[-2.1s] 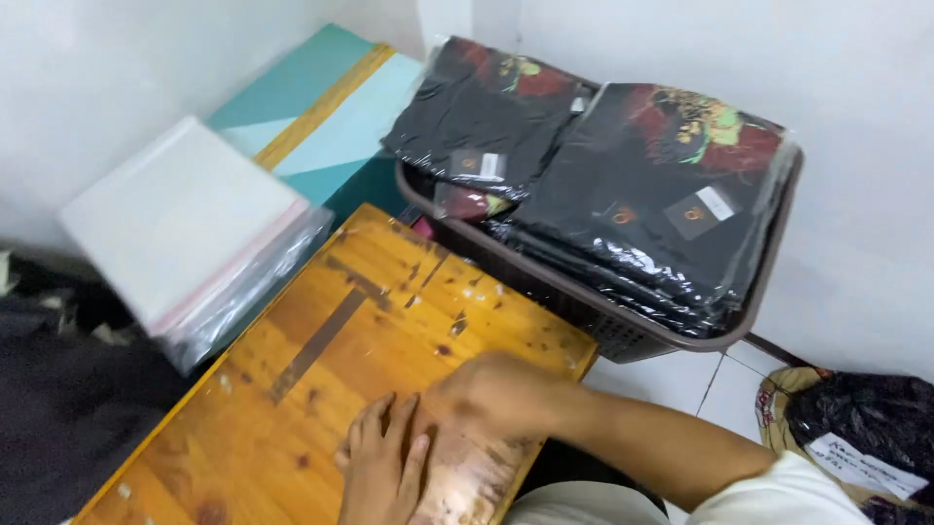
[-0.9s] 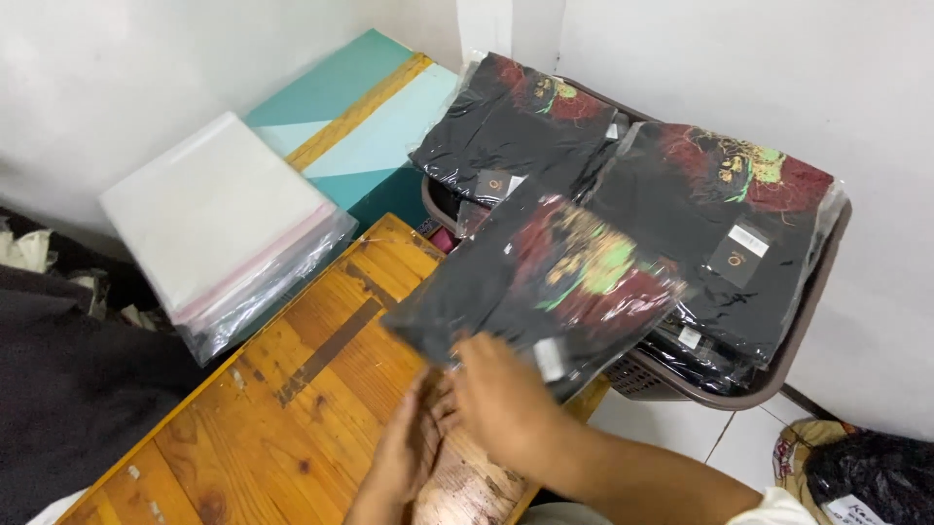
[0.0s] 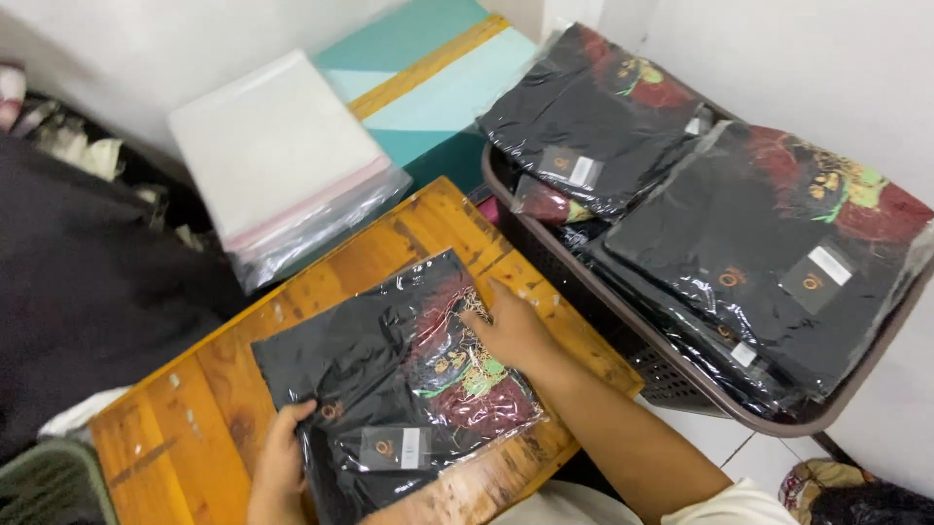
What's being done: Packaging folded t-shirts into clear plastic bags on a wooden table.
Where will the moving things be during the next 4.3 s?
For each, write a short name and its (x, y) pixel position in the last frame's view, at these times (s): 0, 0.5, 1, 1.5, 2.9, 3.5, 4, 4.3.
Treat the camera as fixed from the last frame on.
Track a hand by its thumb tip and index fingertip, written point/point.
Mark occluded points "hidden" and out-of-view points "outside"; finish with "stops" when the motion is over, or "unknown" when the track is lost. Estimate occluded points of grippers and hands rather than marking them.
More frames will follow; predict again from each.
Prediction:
black t-shirt with red and green print: (397, 379) (379, 368) (402, 365) (385, 362) (345, 384) (348, 385) (378, 367) (379, 384)
clear plastic bag, crinkled: (397, 379) (377, 368) (398, 366) (379, 362) (350, 376) (339, 387) (145, 515) outside
left hand: (308, 405)/(315, 403) (287, 424)/(283, 417) (308, 431)/(320, 398) (290, 424)/(309, 392) (216, 439)/(239, 422) (222, 442)/(240, 447) outside outside
right hand: (461, 312)/(493, 276) (464, 286)/(462, 265) (503, 278)/(475, 280) (454, 260)/(419, 283) (451, 301)/(439, 281) (424, 313)/(424, 317) (437, 316)/(455, 314) (395, 349)/(405, 288)

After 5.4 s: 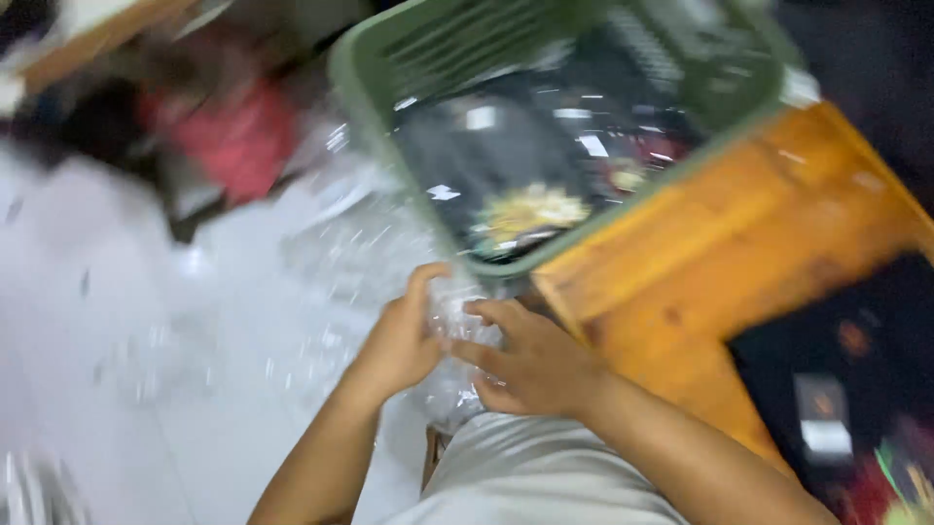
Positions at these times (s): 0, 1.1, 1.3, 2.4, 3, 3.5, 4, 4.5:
black t-shirt with red and green print: (861, 401) (861, 401) (861, 401) (929, 392) (904, 384) (877, 380) (873, 405) (870, 397)
clear plastic bag, crinkled: (455, 343) (399, 271) (397, 271) hidden hidden hidden hidden hidden
left hand: (443, 344)/(447, 277) (430, 280)/(423, 266) (433, 274)/(426, 274) (339, 267)/(324, 254) (881, 422)/(880, 362) (866, 371)/(902, 333) (868, 384)/(909, 344) (897, 364)/(927, 369)
right hand: (472, 374)/(445, 345) (414, 321)/(405, 293) (412, 327)/(406, 302) (907, 437)/outside (882, 437)/outside outside outside outside

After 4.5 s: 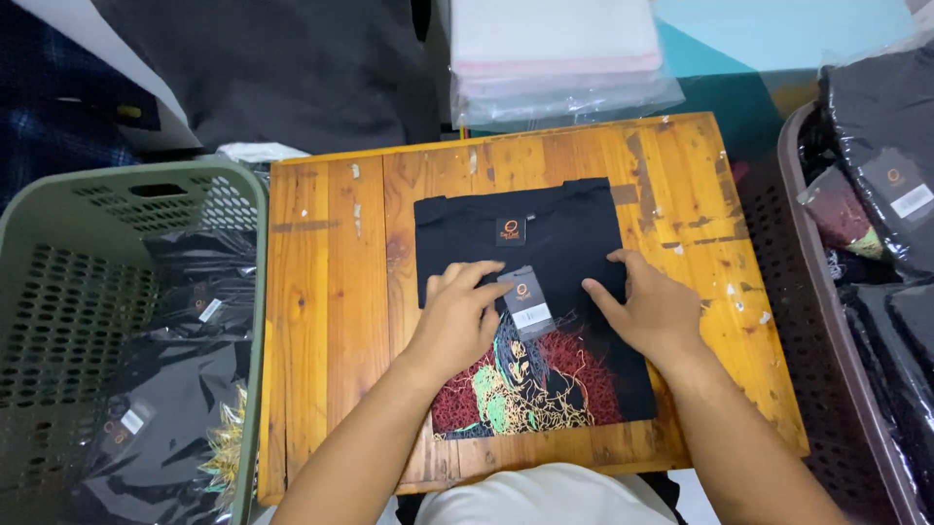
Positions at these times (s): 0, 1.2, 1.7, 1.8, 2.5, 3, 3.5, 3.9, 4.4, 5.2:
clear plastic bag, smooth: hidden outside outside outside (546, 40) (560, 187) (527, 237) (507, 188) (520, 130) (507, 148)
left hand: (493, 303)/(511, 282) (484, 267)/(492, 248) (488, 263)/(491, 240) (487, 263)/(491, 241) (490, 267)/(494, 248) (498, 286)/(481, 258) (449, 364)/(452, 342) (441, 311)/(443, 294) (447, 217)/(383, 184) (438, 246)/(402, 220)
right hand: (592, 284)/(613, 262) (564, 89)/(577, 87) (552, 82)/(546, 46) (559, 84)/(550, 59) (551, 123)/(554, 125) (516, 295)/(520, 294) (615, 351)/(622, 316) (587, 269)/(624, 236) (575, 194)/(614, 179) (579, 221)/(600, 199)

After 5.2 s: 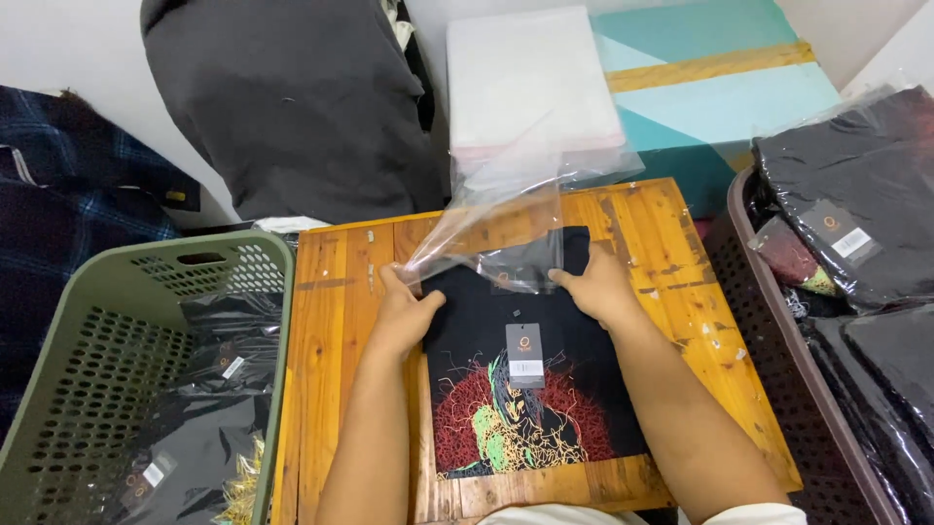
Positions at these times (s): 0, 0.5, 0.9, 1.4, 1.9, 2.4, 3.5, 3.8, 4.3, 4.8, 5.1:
black t-shirt with red and green print: (528, 357) (550, 358) (555, 367) (565, 371) (596, 406) (612, 411) (587, 414) (589, 406) (619, 395) (620, 391) (620, 387)
clear plastic bag, smooth: (496, 211) (510, 235) (504, 225) (528, 232) (556, 252) (569, 276) (437, 275) (426, 276) (405, 278) (403, 320) (395, 302)
left hand: (439, 294)/(409, 274) (472, 339)/(435, 310) (441, 299)/(404, 286) (455, 281)/(429, 262) (471, 297)/(473, 286) (481, 317)/(496, 313) (373, 297)/(355, 279) (467, 324)/(462, 310) (470, 348)/(471, 303) (485, 408)/(482, 357) (475, 362)/(476, 355)
right hand: (562, 270)/(581, 251) (533, 253)/(544, 235) (527, 290)/(530, 258) (470, 343)/(487, 303) (532, 357)/(540, 358) (555, 366)/(555, 377) (516, 376)/(522, 374) (521, 374)/(519, 369) (575, 341)/(570, 331) (580, 334)/(575, 325) (590, 332)/(584, 325)

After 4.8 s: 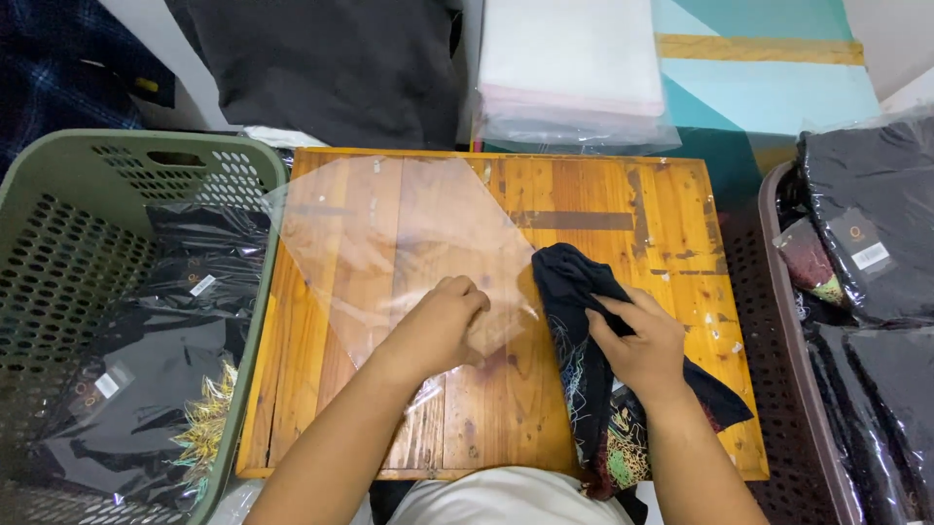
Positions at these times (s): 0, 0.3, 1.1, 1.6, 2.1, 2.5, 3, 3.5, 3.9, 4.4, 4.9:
black t-shirt with red and green print: (620, 367) (620, 363) (606, 360) (567, 351) (561, 349) (567, 346) (589, 353) (574, 359) (565, 356) (566, 358) (560, 353)
clear plastic bag, smooth: (406, 262) (400, 242) (390, 227) (390, 218) (380, 227) (388, 216) (389, 226) (399, 222) (399, 223) (403, 213) (409, 216)
left hand: (479, 365)/(482, 314) (475, 319)/(477, 311) (472, 270)/(480, 268) (457, 264)/(471, 250) (454, 315)/(455, 276) (440, 318)/(459, 266) (469, 300)/(482, 263) (469, 291)/(485, 278) (481, 294)/(481, 263) (451, 280)/(461, 253) (476, 301)/(478, 254)
right hand: (593, 306)/(590, 296) (603, 305)/(600, 297) (593, 308)/(589, 300) (521, 289)/(517, 280) (516, 285)/(512, 277) (527, 282)/(523, 272) (561, 294)/(555, 286) (559, 311)/(554, 298) (539, 298)/(528, 285) (529, 298)/(520, 290) (549, 295)/(537, 282)

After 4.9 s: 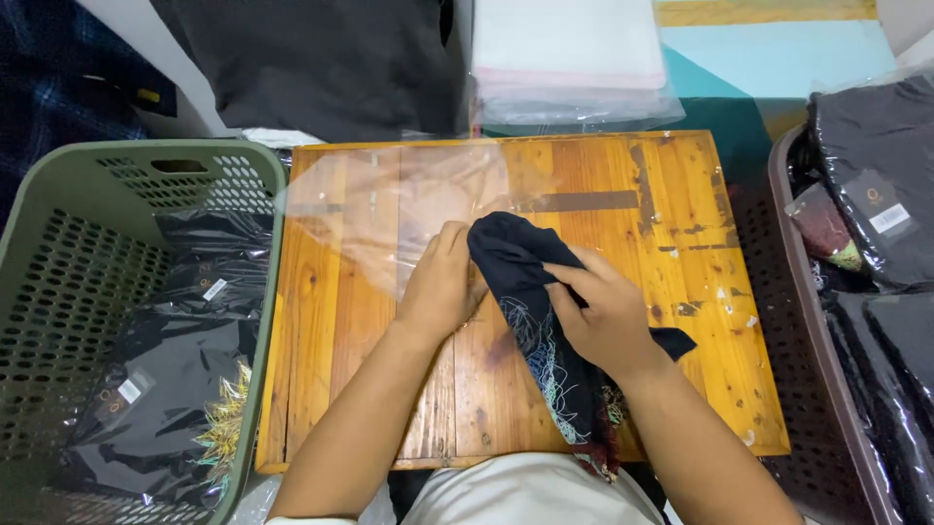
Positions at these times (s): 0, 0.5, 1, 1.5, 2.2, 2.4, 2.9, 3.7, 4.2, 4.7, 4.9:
black t-shirt with red and green print: (566, 335) (556, 344) (557, 344) (571, 343) (558, 348) (550, 339) (546, 340) (543, 335) (560, 322) (546, 323) (541, 318)
clear plastic bag, smooth: (409, 207) (415, 200) (426, 189) (450, 191) (457, 176) (471, 181) (484, 185) (483, 187) (529, 206) (521, 204) (519, 206)
left hand: (481, 289)/(480, 241) (461, 278)/(469, 228) (456, 238)/(461, 218) (478, 240)/(485, 229) (477, 227)/(492, 212) (496, 228)/(512, 211) (513, 244)/(525, 224) (488, 243)/(485, 230) (507, 304)/(512, 264) (543, 328)/(525, 281) (546, 319)/(532, 279)
right hand: (552, 277)/(539, 265) (521, 275)/(505, 266) (518, 272)/(497, 256) (556, 268)/(544, 240) (521, 261)/(512, 234) (521, 249)/(523, 217) (526, 257)/(528, 210) (542, 252)/(548, 210) (576, 247)/(665, 166) (551, 242)/(635, 166) (547, 237)/(629, 160)

